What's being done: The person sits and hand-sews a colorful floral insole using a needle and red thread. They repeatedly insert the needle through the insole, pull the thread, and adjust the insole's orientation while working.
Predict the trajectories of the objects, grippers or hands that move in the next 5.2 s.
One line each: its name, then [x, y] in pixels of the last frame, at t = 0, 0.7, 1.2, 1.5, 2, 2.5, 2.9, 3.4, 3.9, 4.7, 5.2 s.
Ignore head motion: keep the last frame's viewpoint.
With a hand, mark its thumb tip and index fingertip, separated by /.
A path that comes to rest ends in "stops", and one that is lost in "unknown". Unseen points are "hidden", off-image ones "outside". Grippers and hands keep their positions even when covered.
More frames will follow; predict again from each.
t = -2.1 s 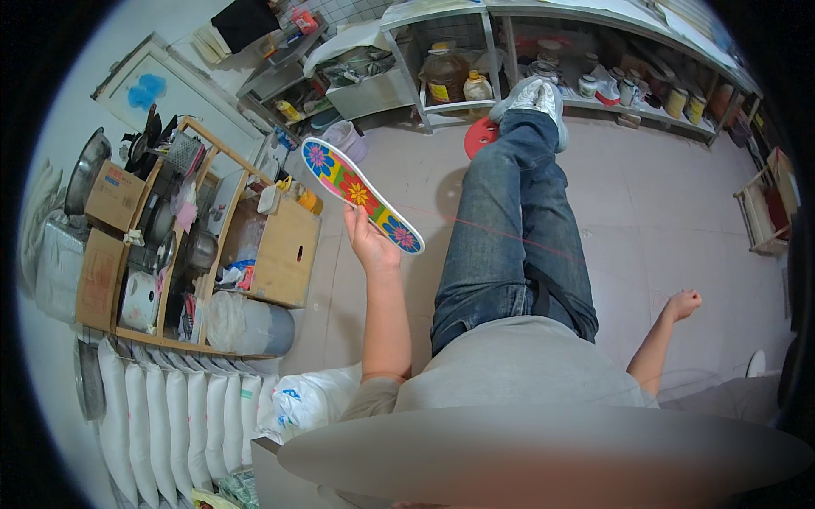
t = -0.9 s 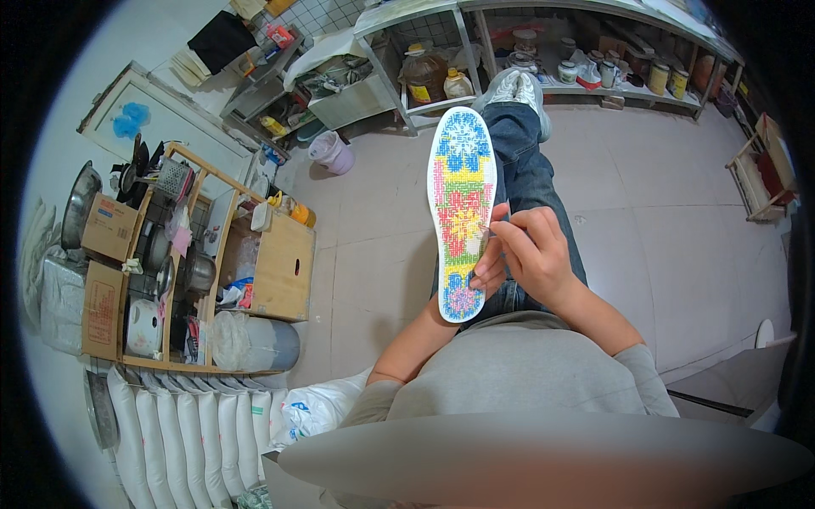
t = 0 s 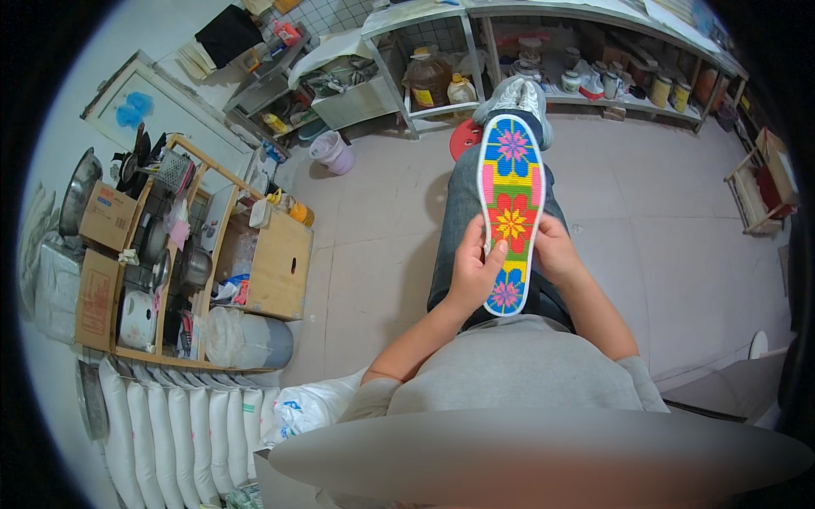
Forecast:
colorful floral insole: [512, 216] [418, 198] [366, 200] [312, 225] [485, 212] [494, 215] [496, 213] [502, 209] [528, 230] [462, 199] [465, 205]
sewing needle with red thread: [599, 229] [675, 231] [696, 219] [728, 249] [508, 228] [499, 233] [497, 235] [494, 233] hidden hidden [668, 253]
left hand: [503, 241]/[496, 212] [430, 211]/[426, 199] [374, 208]/[375, 204] [320, 228]/[316, 223] [482, 233]/[479, 212] [493, 242]/[489, 215] [496, 243]/[483, 216] [498, 241]/[492, 216] [512, 250]/[514, 219] [459, 218]/[453, 192] [455, 217]/[468, 192]
right hand: [523, 219]/[511, 211] [700, 246]/[695, 247] [718, 232]/[711, 229] [743, 254]/[741, 252] [521, 237]/[521, 227] [510, 243]/[510, 230] [507, 251]/[505, 232] [508, 234]/[511, 229] [528, 230]/[507, 224] [674, 334]/[673, 338] [668, 259]/[670, 254]

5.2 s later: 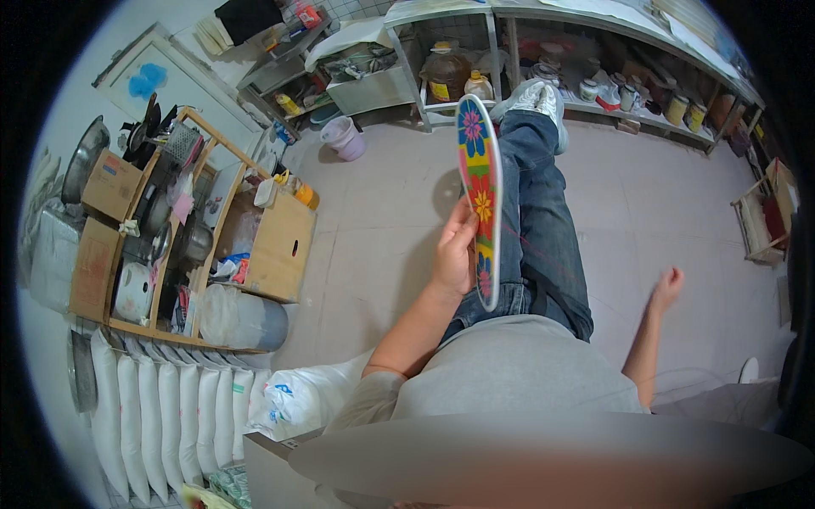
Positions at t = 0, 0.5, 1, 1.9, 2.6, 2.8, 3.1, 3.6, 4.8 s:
colorful floral insole: [483, 201] [485, 216] [489, 218] [534, 231] [525, 226] [525, 217] [474, 208] [364, 201] [515, 219]
sewing needle with red thread: [671, 270] [506, 232] [508, 232] hidden hidden [517, 236] [644, 256] [734, 280] [520, 233]
left hand: [472, 212]/[486, 189] [478, 226]/[529, 221] [482, 226]/[532, 224] [526, 250]/[519, 217] [521, 249]/[523, 229] [522, 247]/[523, 237] [472, 219]/[473, 207] [371, 206]/[370, 200] [511, 245]/[512, 227]
right hand: [670, 275]/[673, 271] [518, 246]/[519, 233] [520, 248]/[524, 235] [528, 239]/[521, 223] [557, 224]/[560, 212] [527, 245]/[532, 238] [691, 261]/[682, 268] [749, 276]/[750, 272] [528, 245]/[531, 233]

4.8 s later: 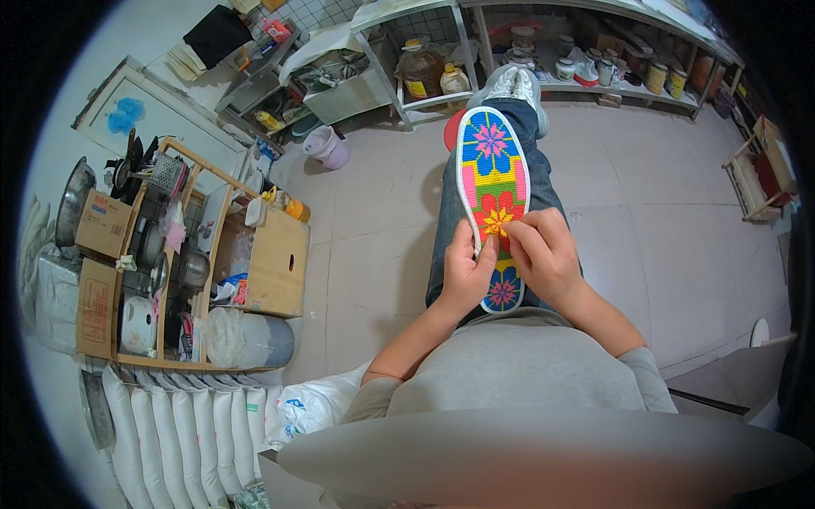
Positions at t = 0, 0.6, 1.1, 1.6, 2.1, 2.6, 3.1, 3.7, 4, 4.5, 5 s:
colorful floral insole: [495, 211] [497, 212] [498, 206] [524, 223] [509, 213] [486, 200] [481, 208] [469, 218] [471, 218] [473, 217] [507, 214]
sewing needle with red thread: [500, 225] [501, 226] [498, 225] [596, 233] [634, 238] [612, 226] [572, 206] [486, 228] [487, 229] [489, 228] [495, 227]
left hand: [494, 238]/[494, 219] [496, 236]/[492, 218] [496, 235]/[491, 214] [511, 245]/[513, 214] [498, 234]/[500, 209] [480, 224]/[477, 197] [468, 218]/[490, 194] [468, 222]/[514, 212] [468, 222]/[516, 213] [475, 225]/[514, 213] [504, 231]/[494, 204]
right hand: [511, 237]/[512, 224] [513, 243]/[512, 227] [504, 230]/[508, 220] [522, 221]/[506, 215] [646, 238]/[644, 242] [662, 349]/[666, 350] [580, 217]/[577, 212] [502, 241]/[500, 227] [502, 245]/[502, 227] [503, 243]/[504, 228] [505, 220]/[497, 206]

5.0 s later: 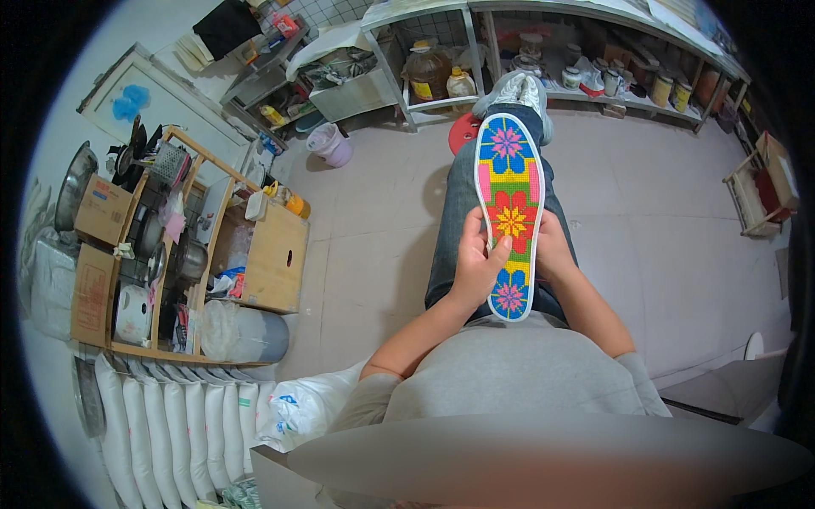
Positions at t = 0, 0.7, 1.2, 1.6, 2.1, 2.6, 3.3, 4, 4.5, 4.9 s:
colorful floral insole: [511, 218] [509, 210] [434, 191] [457, 201] [420, 190] [441, 206] [388, 206] [400, 205] [489, 211] [492, 212]
sewing needle with red thread: [499, 229] [505, 228] [642, 226] [505, 246] [532, 225] [592, 203] [615, 250] [673, 220] [498, 225] [500, 226]
left hand: [507, 234]/[499, 207] [507, 241]/[507, 223] [425, 206]/[424, 196] [449, 221]/[442, 207] [414, 215]/[407, 200] [431, 222]/[424, 208] [389, 210]/[385, 205] [390, 213]/[394, 211] [478, 229]/[484, 221] [479, 231]/[486, 222]
right hand: [508, 224]/[501, 209] [516, 234]/[517, 227] [685, 226]/[673, 235] [519, 236]/[509, 212] [541, 227]/[536, 229] [606, 204]/[599, 199] [653, 260]/[646, 255] [694, 226]/[692, 220] [508, 238]/[508, 226] [511, 239]/[511, 227]

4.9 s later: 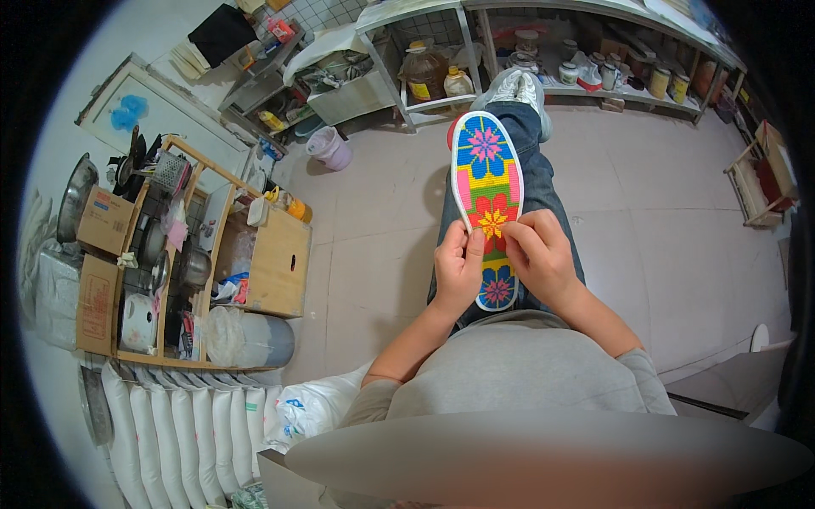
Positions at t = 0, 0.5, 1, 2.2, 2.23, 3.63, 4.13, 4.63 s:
colorful floral insole: [490, 213] [492, 208] [495, 210] [518, 231] [517, 230] [454, 217] [470, 221] [471, 221]
sewing needle with red thread: [498, 227] [491, 226] [491, 229] hidden hidden [533, 216] [488, 234] [489, 233]
left hand: [478, 233]/[484, 223] [483, 233]/[476, 220] [484, 230]/[483, 225] [501, 238]/[503, 235] [501, 237]/[503, 234] [448, 215]/[497, 203] [473, 221]/[514, 215] [474, 221]/[515, 216]
right hand: [509, 239]/[509, 227] [498, 245]/[497, 229] [507, 228]/[510, 223] [523, 230]/[510, 216] [522, 229]/[509, 216] [554, 226]/[552, 217] [502, 249]/[503, 234] [502, 248]/[505, 234]

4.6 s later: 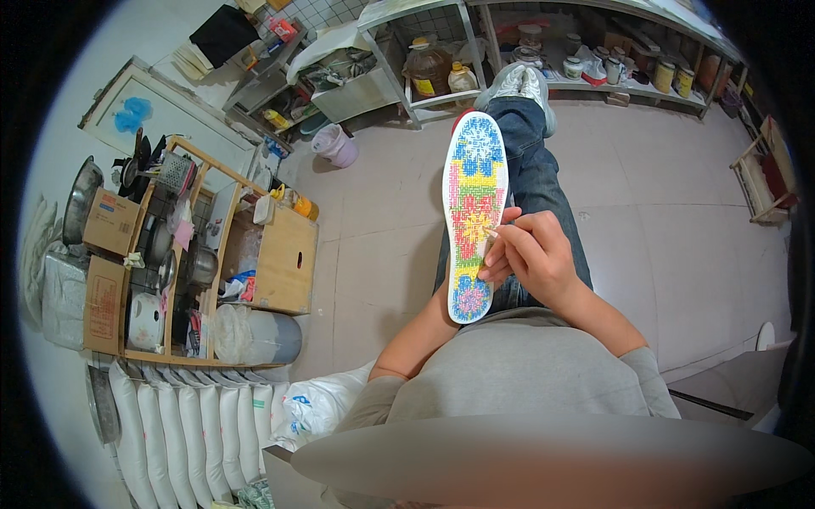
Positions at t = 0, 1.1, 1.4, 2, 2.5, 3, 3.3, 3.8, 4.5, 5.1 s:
colorful floral insole: [474, 218] [506, 211] [507, 209] [334, 214] [452, 200] [496, 209] [497, 210] [497, 209] [494, 208] [522, 219]
sewing needle with red thread: [492, 230] [504, 232] [508, 233] [744, 250] [596, 213] [509, 229] [510, 229] [510, 230] [498, 225] [564, 208]
left hand: [477, 218]/[518, 212] [510, 233]/[507, 213] [505, 228]/[506, 217] [341, 217]/[337, 211] [453, 216]/[452, 206] [501, 234]/[496, 211] [500, 234]/[496, 212] [501, 235]/[499, 218] [498, 230]/[491, 218] [513, 237]/[513, 212]
right hand: [505, 245]/[507, 231] [541, 210]/[538, 202] [521, 239]/[522, 237] [759, 248]/[760, 249] [606, 217]/[607, 212] [520, 240]/[520, 227] [519, 239]/[519, 227] [518, 239]/[518, 227] [508, 233]/[509, 219] [524, 223]/[510, 216]

